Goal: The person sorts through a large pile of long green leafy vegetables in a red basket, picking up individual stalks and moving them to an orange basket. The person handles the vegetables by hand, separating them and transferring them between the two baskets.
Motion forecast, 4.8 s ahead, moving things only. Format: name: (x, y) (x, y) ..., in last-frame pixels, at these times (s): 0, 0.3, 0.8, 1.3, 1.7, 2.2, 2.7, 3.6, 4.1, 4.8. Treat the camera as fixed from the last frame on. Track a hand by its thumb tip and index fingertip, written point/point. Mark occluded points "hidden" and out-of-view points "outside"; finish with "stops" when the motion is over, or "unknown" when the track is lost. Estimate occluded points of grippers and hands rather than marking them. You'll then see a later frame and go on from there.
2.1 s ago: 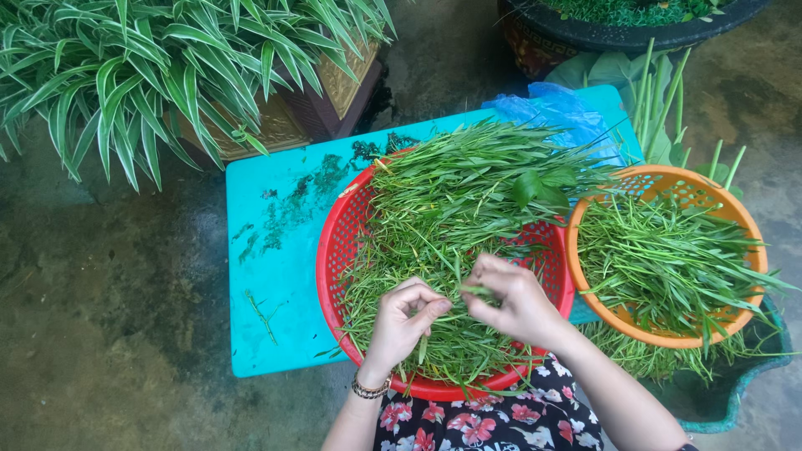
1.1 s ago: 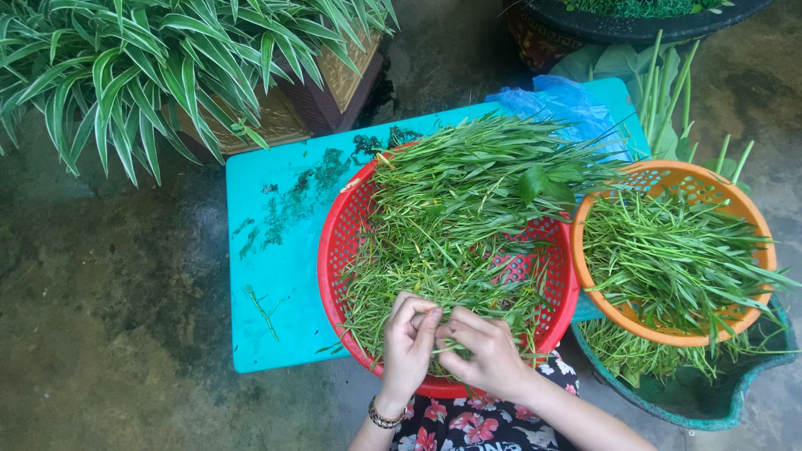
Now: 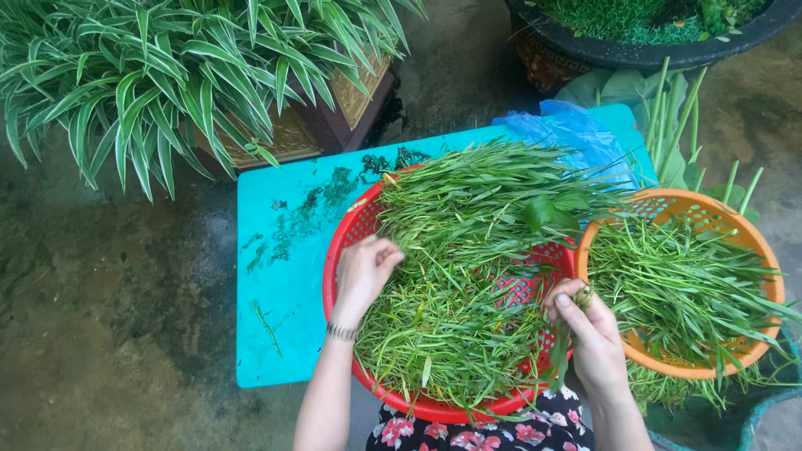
bunch of green leafy stalks: (564, 332) (543, 330) (521, 318) (516, 324) (514, 324) (456, 369) (531, 320) (562, 328) (551, 339) (521, 324)
long green leafy stalk: hidden (412, 275) (370, 278) (388, 284) (406, 290) (432, 298) (465, 329) hidden hidden hidden
left hand: (402, 255)/(395, 256) (374, 320)/(370, 315) (326, 315)/(329, 315) (343, 319)/(340, 307) (381, 327)/(371, 328) (392, 351)/(386, 348) (401, 364)/(403, 360) (432, 382)/(424, 346) (378, 254)/(378, 249) (382, 300)/(378, 298)
right hand: (561, 299)/(555, 303) (534, 296)/(525, 303) (490, 317)/(493, 317) (486, 325)/(489, 325) (487, 327)/(489, 325) (435, 348)/(407, 328) (503, 320)/(501, 311) (541, 312)/(534, 307) (561, 295)/(553, 302) (490, 323)/(485, 314)

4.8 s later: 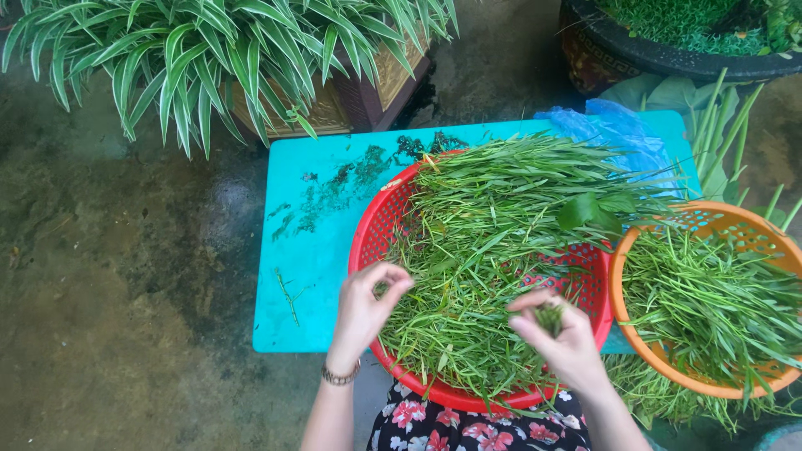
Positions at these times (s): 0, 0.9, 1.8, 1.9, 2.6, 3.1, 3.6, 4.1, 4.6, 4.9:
bunch of green leafy stalks: (549, 323) (529, 313) (502, 324) (485, 335) (523, 333) (520, 334) (511, 320) (464, 281) (476, 279) (505, 269)
left hand: (409, 282)/(404, 280) (415, 264)/(404, 250) (450, 329)/(434, 289) (458, 320)/(449, 297) (449, 310)/(446, 293) (459, 326)/(457, 314) (460, 308)/(460, 288) (406, 282)/(404, 275) (437, 238)/(431, 237) (413, 241)/(415, 238)
right hand: (516, 319)/(513, 309) (499, 307)/(502, 298) (481, 308)/(478, 301) (470, 323)/(468, 315) (508, 319)/(491, 305) (506, 318)/(492, 304) (487, 299)/(483, 311) (438, 262)/(452, 256) (451, 261)/(453, 248) (479, 249)/(481, 245)

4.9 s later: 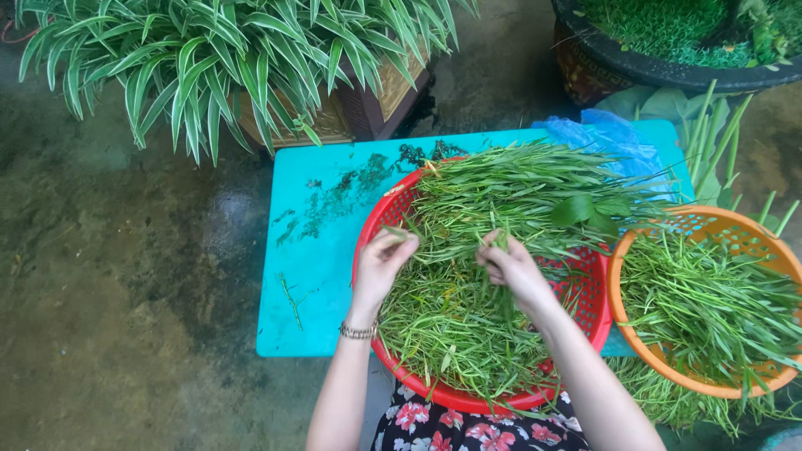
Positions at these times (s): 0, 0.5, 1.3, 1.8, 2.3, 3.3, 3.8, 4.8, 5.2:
bunch of green leafy stalks: (504, 273) (476, 312) (475, 307) (480, 328) (784, 293) hidden hidden hidden hidden
bunch of green leafy stalks: hidden hidden hidden hidden hidden (439, 262) (428, 302) (483, 328) (519, 258)
left hand: (414, 246)/(416, 244) (440, 321)/(441, 305) (439, 320)/(433, 299) (446, 336)/(444, 327) (411, 319)/(405, 291) (404, 301)/(400, 290) (393, 327)/(389, 321) (454, 341)/(456, 340) (480, 355)/(479, 343)
right hand: (478, 253)/(480, 250) (445, 287)/(451, 298) (459, 313)/(454, 313) (465, 327)/(460, 318) (721, 261)/(735, 256) (684, 279)/(687, 266) (508, 259)/(495, 231) (492, 313)/(487, 310) (497, 247)/(508, 251)

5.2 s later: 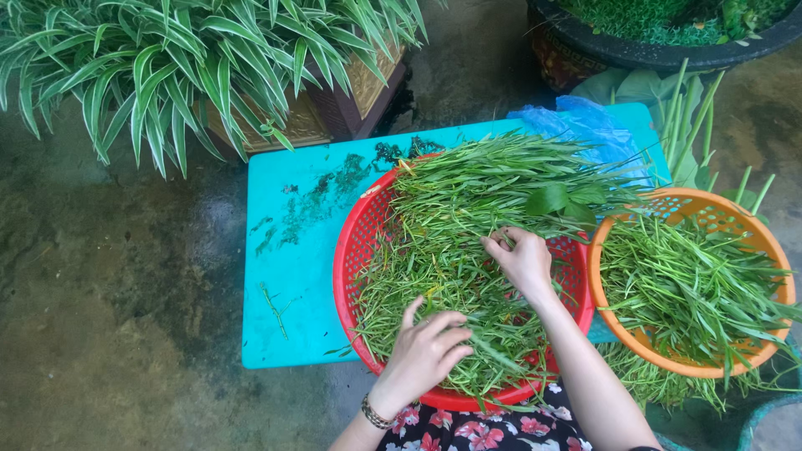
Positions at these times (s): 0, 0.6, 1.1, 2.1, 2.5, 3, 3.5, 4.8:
bunch of green leafy stalks: (505, 251) (534, 316) (525, 334) (503, 341) (508, 323) (516, 327) (500, 334) (531, 308)
long green leafy stalk: hidden hidden hidden hidden hidden (441, 228) (449, 283) hidden
left hand: (470, 350)/(469, 339) (472, 314)/(471, 295) (466, 318)/(469, 323) (468, 344)/(456, 336) (419, 269)/(411, 249) (425, 246)/(420, 240) (408, 323)/(407, 319) (440, 265)/(435, 266)
right hand: (483, 241)/(494, 244) (505, 307)/(506, 306) (506, 327)/(495, 315) (486, 329)/(483, 325) (483, 321)/(486, 325) (486, 322)/(499, 321) (475, 320)/(464, 303) (512, 290)/(509, 288)

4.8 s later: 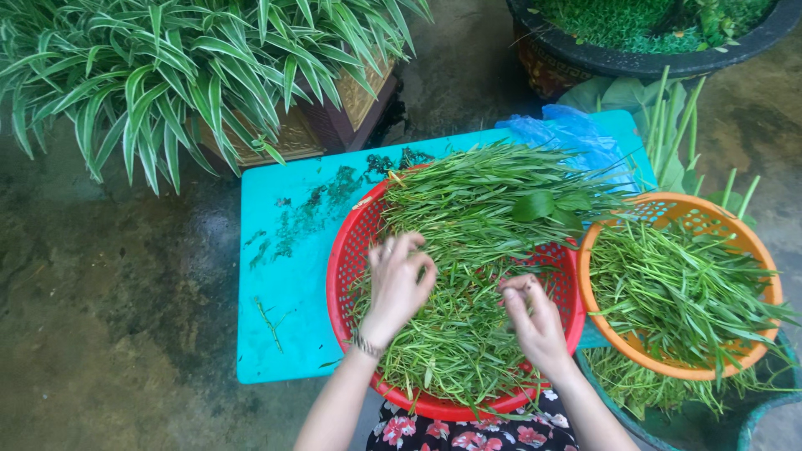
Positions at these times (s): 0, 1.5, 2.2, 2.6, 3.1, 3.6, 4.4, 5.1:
bunch of green leafy stalks: (524, 313) (504, 338) (535, 308) (481, 308) (468, 293) (694, 267) hidden hidden
left hand: (434, 273)/(428, 274) (400, 249)/(398, 246) (375, 282)/(376, 275) (386, 298)/(380, 288) (406, 304)/(402, 293) (406, 301)/(397, 283) (439, 305)/(433, 301) (403, 329)/(397, 325)
right hand: (504, 296)/(502, 294) (480, 340)/(468, 329) (520, 288)/(513, 284) (455, 309)/(450, 302) (458, 278)/(449, 267) (644, 257)/(656, 237) (607, 275)/(603, 264) (482, 338)/(479, 332)

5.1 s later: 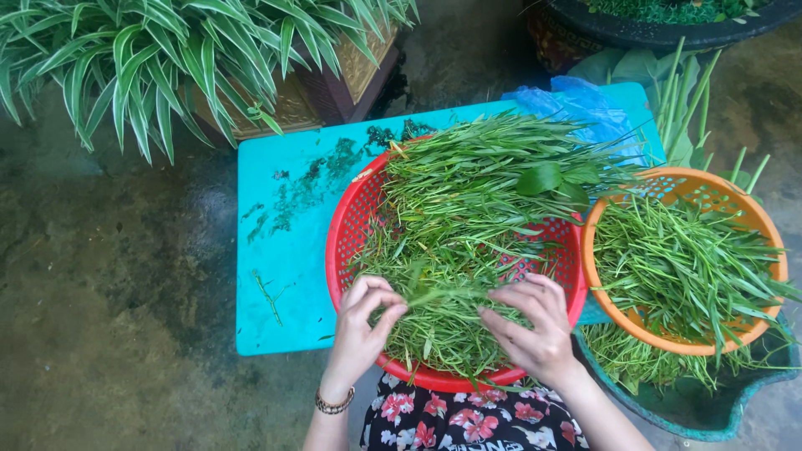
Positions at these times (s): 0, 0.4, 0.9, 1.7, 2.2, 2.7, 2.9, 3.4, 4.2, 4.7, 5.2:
bunch of green leafy stalks: (445, 293) (486, 296) (515, 286) (516, 262) (495, 283) (555, 278) (556, 282) (582, 293) (501, 310) (538, 302) (534, 297)
long green leafy stalk: hidden hidden hidden hidden hidden hidden (473, 239) (509, 238) (511, 303) hidden hidden
left hand: (404, 309)/(398, 304) (411, 315)/(403, 310) (432, 330)/(428, 329) (449, 280)/(445, 252) (431, 284)/(430, 279) (411, 306)/(404, 293) (443, 255)/(440, 251) (449, 256)/(445, 254) (435, 320)/(431, 317) (436, 242)/(433, 241) (441, 243)/(437, 242)
right hand: (484, 319)/(482, 312) (474, 313)/(468, 300) (503, 275)/(502, 274) (495, 264)/(495, 264) (468, 285)/(463, 275) (545, 250)/(539, 254) (552, 249)/(544, 253) (588, 264)/(575, 269) (462, 307)/(463, 303) (524, 287)/(518, 281) (516, 278)/(509, 279)

